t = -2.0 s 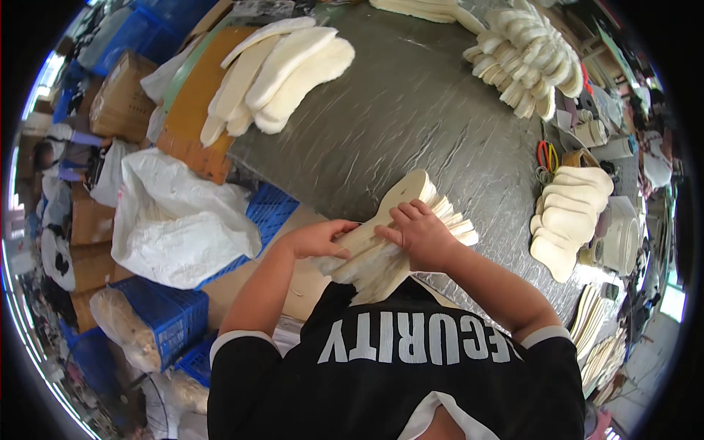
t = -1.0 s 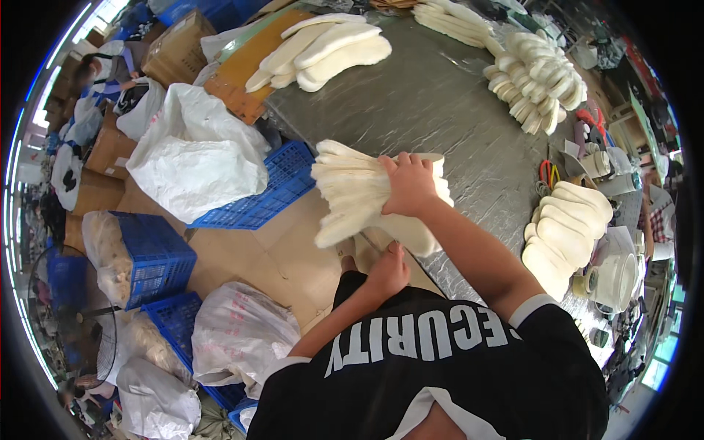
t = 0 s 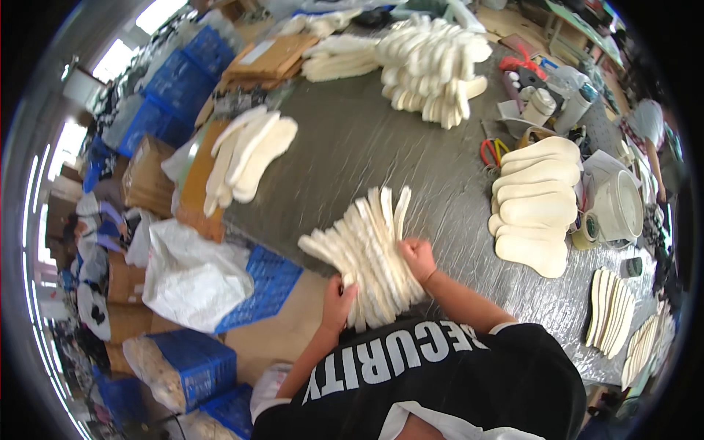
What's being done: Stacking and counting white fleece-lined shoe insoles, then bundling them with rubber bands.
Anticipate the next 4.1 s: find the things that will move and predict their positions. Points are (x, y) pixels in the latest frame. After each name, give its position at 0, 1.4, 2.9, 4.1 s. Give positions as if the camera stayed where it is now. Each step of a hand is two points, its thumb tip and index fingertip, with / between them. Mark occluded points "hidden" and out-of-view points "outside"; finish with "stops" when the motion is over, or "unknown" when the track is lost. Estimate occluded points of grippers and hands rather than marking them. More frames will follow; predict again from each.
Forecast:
bundle of white fleece insoles: (371, 258) (349, 104) stops
bundle of white fleece insoles: hidden hidden (414, 265) (404, 286)
pile of loose fleece insoles: (249, 156) (251, 159) (324, 205) (324, 205)
white fleece insole: (235, 125) (238, 130) (354, 158) (354, 158)
left hand: (357, 289)/(349, 283) (223, 162)/(214, 161) (390, 266)/(396, 250) (341, 248)/(346, 213)
right hand: (396, 247)/(402, 254) (274, 158)/(280, 169) (432, 270)/(401, 256) (406, 288)/(406, 284)

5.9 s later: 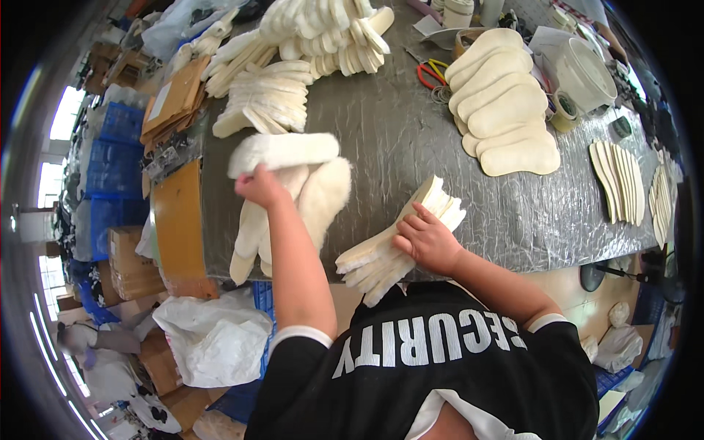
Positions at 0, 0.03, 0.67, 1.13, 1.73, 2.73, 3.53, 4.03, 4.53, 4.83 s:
bundle of white fleece insoles: (400, 242) (404, 240) (403, 236) (393, 234) (396, 231) (392, 231) (394, 230) (400, 226) (392, 225) (389, 225)
white fleece insole: (323, 200) (323, 200) (323, 200) (377, 209) hidden hidden hidden hidden hidden hidden
white fleece insole: hidden hidden (275, 202) (275, 202) (277, 183) (369, 216) hidden hidden hidden hidden
white fleece insole: hidden hidden hidden hidden (302, 202) (319, 208) (326, 176) (322, 196) (346, 180) (368, 207)
left hand: (263, 163)/(248, 171) (264, 163)/(244, 168) (363, 206)/(359, 200) (375, 214)/(378, 199) (272, 201)/(266, 185) (320, 222)/(303, 186) (323, 188)/(308, 164) (364, 224)/(373, 207) (330, 192)/(327, 173) (362, 205)/(372, 193)
right hand: (407, 245)/(404, 240) (408, 245)/(405, 238) (408, 244)/(400, 237) (407, 238)/(386, 224) (408, 236)/(387, 219) (406, 236)/(379, 217) (402, 238)/(377, 219) (401, 234)/(372, 213) (406, 236)/(377, 215) (406, 240)/(371, 219)

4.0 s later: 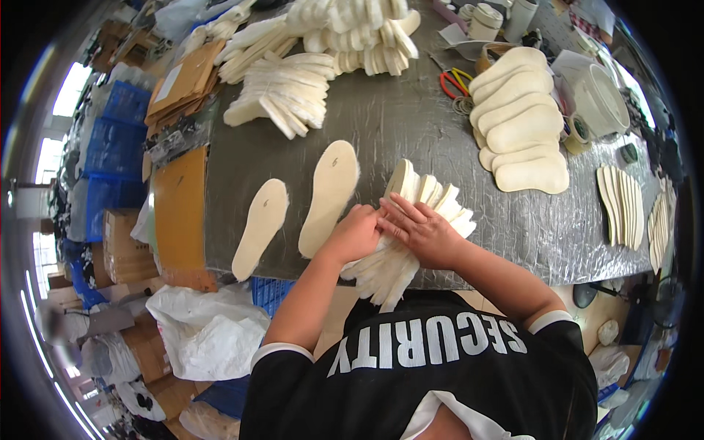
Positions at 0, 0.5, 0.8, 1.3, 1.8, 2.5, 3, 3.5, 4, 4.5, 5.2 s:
bundle of white fleece insoles: (407, 233) (400, 233) (396, 232) (392, 233) (399, 231) (411, 234) (416, 220) (409, 220) stops
white fleece insole: (329, 198) (355, 184) (375, 212) hidden hidden hidden hidden hidden hidden hidden hidden
white fleece insole: (261, 228) (261, 228) (261, 228) (247, 225) (369, 197) hidden hidden hidden hidden hidden hidden
bunch of pale green rubber bands: (462, 106) (462, 106) (462, 106) (462, 106) (462, 106) (462, 106) (459, 111) (422, 98) (413, 105) (407, 107) (407, 107)
left hand: (371, 229)/(380, 212) (338, 194)/(337, 175) (369, 209)/(380, 198) (292, 229)/(268, 200) (387, 201)/(388, 194) (366, 226)/(382, 199) (452, 119)/(449, 118) (413, 87)/(409, 90) (402, 79)/(400, 77) (394, 79)/(397, 77) (409, 94)/(403, 95)
right hand: (408, 243)/(381, 220) (413, 244)/(385, 221) (412, 248)/(379, 225) (411, 246)/(377, 217) (402, 255)/(375, 218) (397, 245)/(397, 206) (401, 236)/(407, 198) (402, 243)/(403, 200) (401, 245)/(403, 197) (398, 245)/(400, 198) (396, 242)/(398, 199)

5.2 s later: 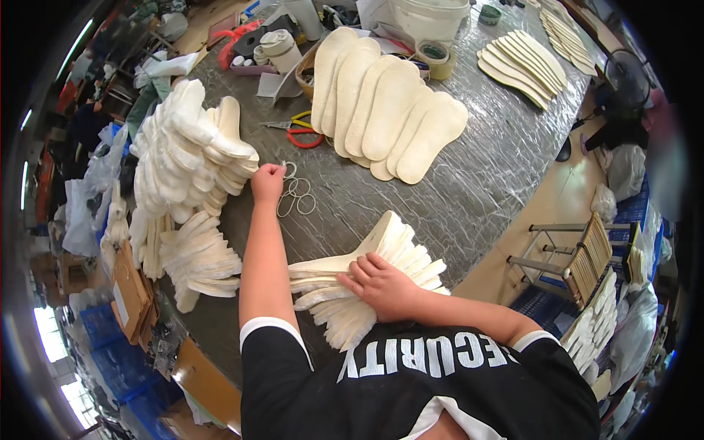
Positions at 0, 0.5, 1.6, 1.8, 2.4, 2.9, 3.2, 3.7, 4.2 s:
bundle of white fleece insoles: (366, 279) (360, 284) (371, 320) (368, 321) (370, 325) (385, 321) (379, 324) (368, 300) (359, 296)
pale green rubber band: (286, 170) (272, 210) (358, 346) (373, 365) (367, 313) (368, 303) (368, 298) (346, 300) (336, 288)
left hand: (281, 169)/(278, 173) (275, 213)/(275, 206) (369, 379)/(372, 376) (394, 374)/(391, 370) (401, 341)/(387, 334) (371, 334)/(364, 314) (414, 307)/(408, 298) (366, 334)/(357, 322) (366, 323)/(351, 314)
right hand: (370, 301)/(342, 272) (376, 300)/(344, 273) (389, 329)/(355, 333) (386, 326)/(347, 326) (383, 322)/(340, 323) (409, 314)/(372, 333) (393, 321)/(346, 330) (356, 290)/(334, 252) (351, 270)/(339, 270)

